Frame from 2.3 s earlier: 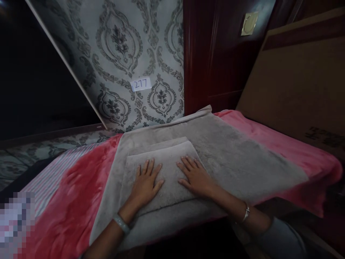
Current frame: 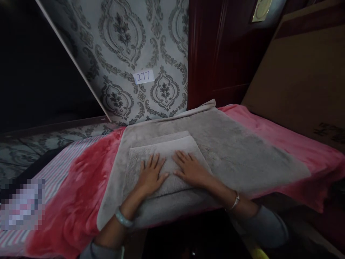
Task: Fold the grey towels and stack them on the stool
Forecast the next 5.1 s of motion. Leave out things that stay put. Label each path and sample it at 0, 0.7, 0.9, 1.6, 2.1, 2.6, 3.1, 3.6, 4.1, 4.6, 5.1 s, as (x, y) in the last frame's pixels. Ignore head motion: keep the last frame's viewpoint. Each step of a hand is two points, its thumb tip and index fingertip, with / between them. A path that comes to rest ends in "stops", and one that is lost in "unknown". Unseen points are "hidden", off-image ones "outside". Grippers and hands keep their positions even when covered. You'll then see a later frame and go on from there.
left hand: (165, 171)/(163, 156) (140, 184)/(136, 171) (153, 175)/(150, 159) (147, 159)/(145, 149) (148, 160)/(145, 151) (148, 161)/(145, 151) (147, 161)/(145, 151) (147, 160)/(145, 151) (146, 158)/(144, 150) (146, 157)/(143, 149) (141, 161)/(138, 152)
right hand: (175, 166)/(174, 152) (199, 167)/(196, 155) (177, 173)/(171, 159) (154, 160)/(150, 151) (171, 151)/(173, 142) (175, 150)/(179, 141) (152, 151)/(150, 145) (174, 143)/(175, 137) (169, 156)/(169, 145) (200, 155)/(200, 147) (194, 156)/(195, 151)

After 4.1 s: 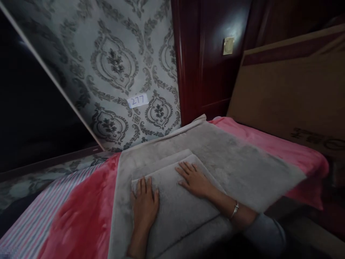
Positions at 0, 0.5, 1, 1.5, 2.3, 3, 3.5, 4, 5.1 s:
small grey towel: (174, 200) (174, 200) (177, 197) (182, 197) (184, 193) (180, 182) (183, 192) (185, 195) (187, 198)
left hand: (154, 189)/(149, 178) (153, 187)/(148, 177) (149, 194)/(142, 182) (176, 170)/(171, 155) (173, 156)/(172, 151) (151, 182)/(150, 179) (147, 220)/(156, 206) (158, 219)/(165, 223) unknown
right hand: (179, 182)/(176, 168) (210, 175)/(207, 165) (204, 177)/(202, 170) (207, 180)/(204, 176) (208, 174)/(202, 172) (208, 198)/(199, 200) (214, 226)/(204, 225) (218, 231)/(204, 227) (221, 209)/(215, 191)

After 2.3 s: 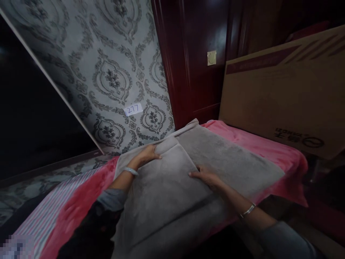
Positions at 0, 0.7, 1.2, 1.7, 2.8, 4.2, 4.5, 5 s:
small grey towel: (164, 187) (162, 178) (167, 187) (167, 188) (167, 190) (160, 197) (166, 200) (167, 201)
left hand: (160, 157)/(160, 153) (140, 180)/(139, 178) (135, 211)/(144, 201) (143, 209)/(151, 215) unknown
right hand: (189, 172)/(185, 171) (185, 192)/(177, 193) (191, 216)/(183, 215) (194, 220)/(182, 217) (198, 202)/(197, 188) (185, 158)/(187, 150) (204, 177)/(203, 172) (186, 167)/(184, 162)

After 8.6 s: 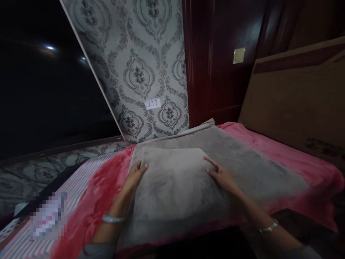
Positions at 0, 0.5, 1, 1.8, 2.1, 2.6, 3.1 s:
small grey towel: (174, 181) (208, 164) outside hidden hidden hidden hidden
left hand: (151, 163)/(150, 162) (195, 129)/(195, 127) unknown
right hand: (207, 169)/(203, 157) (246, 199)/(241, 180) outside unknown

